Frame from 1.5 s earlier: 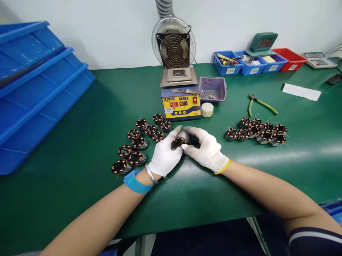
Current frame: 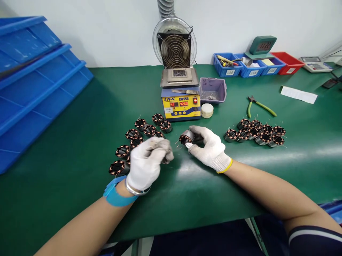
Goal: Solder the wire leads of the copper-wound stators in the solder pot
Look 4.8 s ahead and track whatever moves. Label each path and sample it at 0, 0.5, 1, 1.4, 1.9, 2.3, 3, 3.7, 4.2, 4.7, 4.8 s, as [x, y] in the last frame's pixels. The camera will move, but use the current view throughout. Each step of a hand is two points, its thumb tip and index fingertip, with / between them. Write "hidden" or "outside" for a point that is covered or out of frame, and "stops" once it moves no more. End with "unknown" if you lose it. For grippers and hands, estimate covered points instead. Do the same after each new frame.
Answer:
copper-wound stator: [186, 138] [190, 132] [181, 46] [177, 60] [176, 52] [168, 124] [175, 131] [181, 48] [176, 65] stops
left hand: [167, 142]/[168, 150] [163, 144]/[164, 147] [189, 147]/[190, 146] [191, 147]/[192, 146] [184, 139]/[184, 130] [173, 136]/[166, 120] [176, 141]/[174, 124] [187, 144]/[183, 127] stops
right hand: [188, 144]/[189, 128] [191, 138]/[193, 122] [185, 62]/[181, 43] [184, 68]/[178, 58] [180, 67]/[176, 50] [163, 124]/[167, 114] [172, 132]/[181, 123] [179, 55]/[181, 54] [176, 63]/[177, 62] stops

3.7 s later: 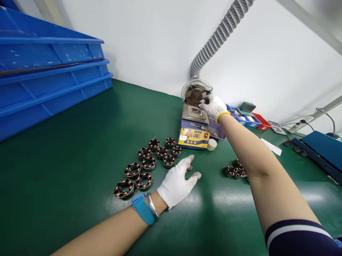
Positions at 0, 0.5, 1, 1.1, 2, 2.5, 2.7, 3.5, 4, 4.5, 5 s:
copper-wound stator: [205, 100] [196, 108] [198, 106] [197, 107] [270, 183] hidden hidden hidden hidden hidden hidden
copper-wound stator: [176, 151] [176, 151] [176, 151] [176, 151] [190, 167] [190, 171] [190, 170] [193, 169] [196, 166] [197, 165] [195, 169]
left hand: [197, 173]/[194, 156] [197, 173]/[194, 157] [198, 175]/[197, 158] [197, 174]/[196, 157] [195, 175]/[192, 159] [196, 179]/[190, 160] [193, 175]/[191, 164] [192, 175]/[189, 175] [187, 165]/[186, 166] [200, 177]/[194, 175] [191, 168]/[188, 169]
right hand: [202, 103]/[202, 103] [197, 107]/[197, 105] [198, 105]/[197, 104] [198, 106]/[197, 104] [273, 183]/[268, 182] [196, 189]/[195, 169] [196, 185]/[195, 165] [197, 175]/[198, 159] [199, 172]/[201, 157] [201, 170]/[204, 156] [200, 174]/[202, 159]

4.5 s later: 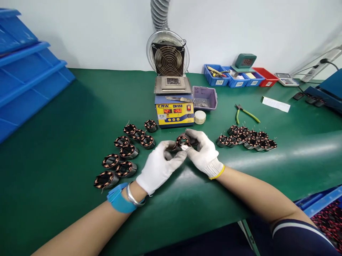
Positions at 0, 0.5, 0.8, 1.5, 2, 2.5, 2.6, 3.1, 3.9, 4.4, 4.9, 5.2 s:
copper-wound stator: [183, 142] [181, 146] [185, 126] [175, 65] [175, 62] [162, 132] [161, 133] [175, 90] [174, 73] [174, 73] [241, 103] [291, 146]
copper-wound stator: [148, 142] [148, 142] [148, 142] [148, 142] [148, 142] [148, 142] [148, 142] [148, 142] [148, 141] [160, 144] [171, 147] [176, 156]
left hand: [182, 154]/[177, 153] [170, 147]/[169, 149] [163, 148]/[164, 149] [180, 148]/[182, 148] [180, 145]/[180, 139] [164, 141]/[158, 124] [161, 141]/[160, 125] [173, 141]/[167, 127] [180, 151]/[176, 135] [180, 148]/[176, 133] [174, 148]/[171, 136] [186, 158]/[177, 142]
right hand: [185, 147]/[186, 131] [183, 151]/[182, 134] [189, 132]/[187, 115] [180, 74]/[173, 65] [178, 74]/[171, 55] [164, 139]/[164, 123] [163, 138]/[164, 131] [178, 94]/[176, 84] [176, 77]/[175, 68] [176, 76]/[175, 67] [244, 101]/[238, 95] [286, 145]/[284, 144]

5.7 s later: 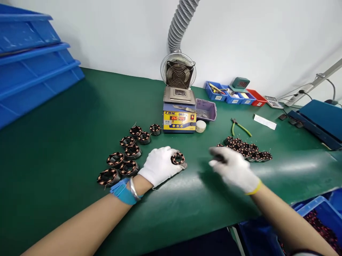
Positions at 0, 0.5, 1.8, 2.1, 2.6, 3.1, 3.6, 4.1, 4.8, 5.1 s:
copper-wound stator: [178, 159] [179, 156] [187, 148] [187, 150] [185, 151] [188, 151] [188, 149] [190, 83] [183, 78] [179, 87]
left hand: [185, 164]/[179, 157] [184, 158]/[176, 154] [172, 148]/[172, 152] [178, 149]/[177, 152] [182, 153]/[178, 157] [179, 150]/[176, 155] [178, 153]/[177, 157] [183, 152]/[183, 154] [185, 154]/[186, 155] [179, 144]/[177, 137]
right hand: [218, 159]/[216, 148] [188, 157]/[186, 157] [187, 152]/[189, 138] [186, 154]/[188, 140] [186, 155]/[188, 141] [186, 155]/[187, 142] [188, 154]/[190, 140] [190, 92]/[189, 78] [184, 89]/[182, 79] [179, 93]/[179, 80]

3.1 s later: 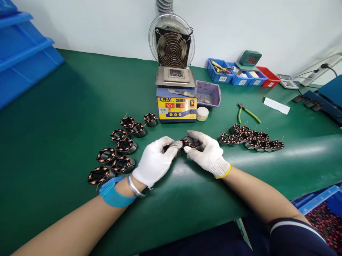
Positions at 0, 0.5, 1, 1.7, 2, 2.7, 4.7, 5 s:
copper-wound stator: [188, 144] [188, 142] [187, 57] [178, 53] [175, 63] [176, 114] hidden [278, 133]
left hand: [177, 144]/[174, 148] [175, 147]/[175, 151] [182, 145]/[182, 147] [184, 147]/[186, 147] [177, 136]/[175, 128] [171, 136]/[167, 122] [175, 135]/[162, 119] [170, 138]/[161, 130]
right hand: [186, 148]/[187, 132] [188, 147]/[189, 130] [186, 69]/[185, 49] [180, 67]/[177, 54] [173, 71]/[171, 54] [174, 110]/[175, 106] unknown

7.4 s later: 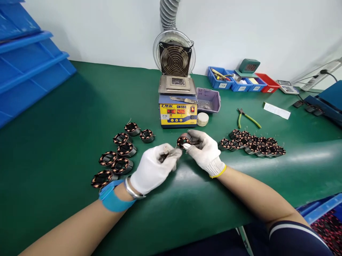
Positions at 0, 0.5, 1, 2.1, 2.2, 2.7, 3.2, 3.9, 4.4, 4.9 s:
copper-wound stator: [184, 141] [183, 142] [186, 139] [178, 66] [178, 67] [167, 83] [174, 60] [175, 58] [154, 128] [174, 84]
left hand: [176, 149]/[172, 160] [167, 144]/[167, 147] [171, 145]/[168, 153] [182, 143]/[182, 140] [182, 143]/[182, 140] [175, 136]/[169, 124] [179, 140]/[170, 125] [179, 140]/[168, 123] [164, 137]/[148, 121] [174, 138]/[150, 118]
right hand: [184, 145]/[188, 132] [183, 146]/[187, 133] [185, 144]/[190, 130] [179, 76]/[179, 66] [179, 76]/[178, 65] [167, 84]/[169, 75] [176, 70]/[174, 56] [175, 68]/[174, 58] [152, 128]/[155, 123] [172, 87]/[175, 81]

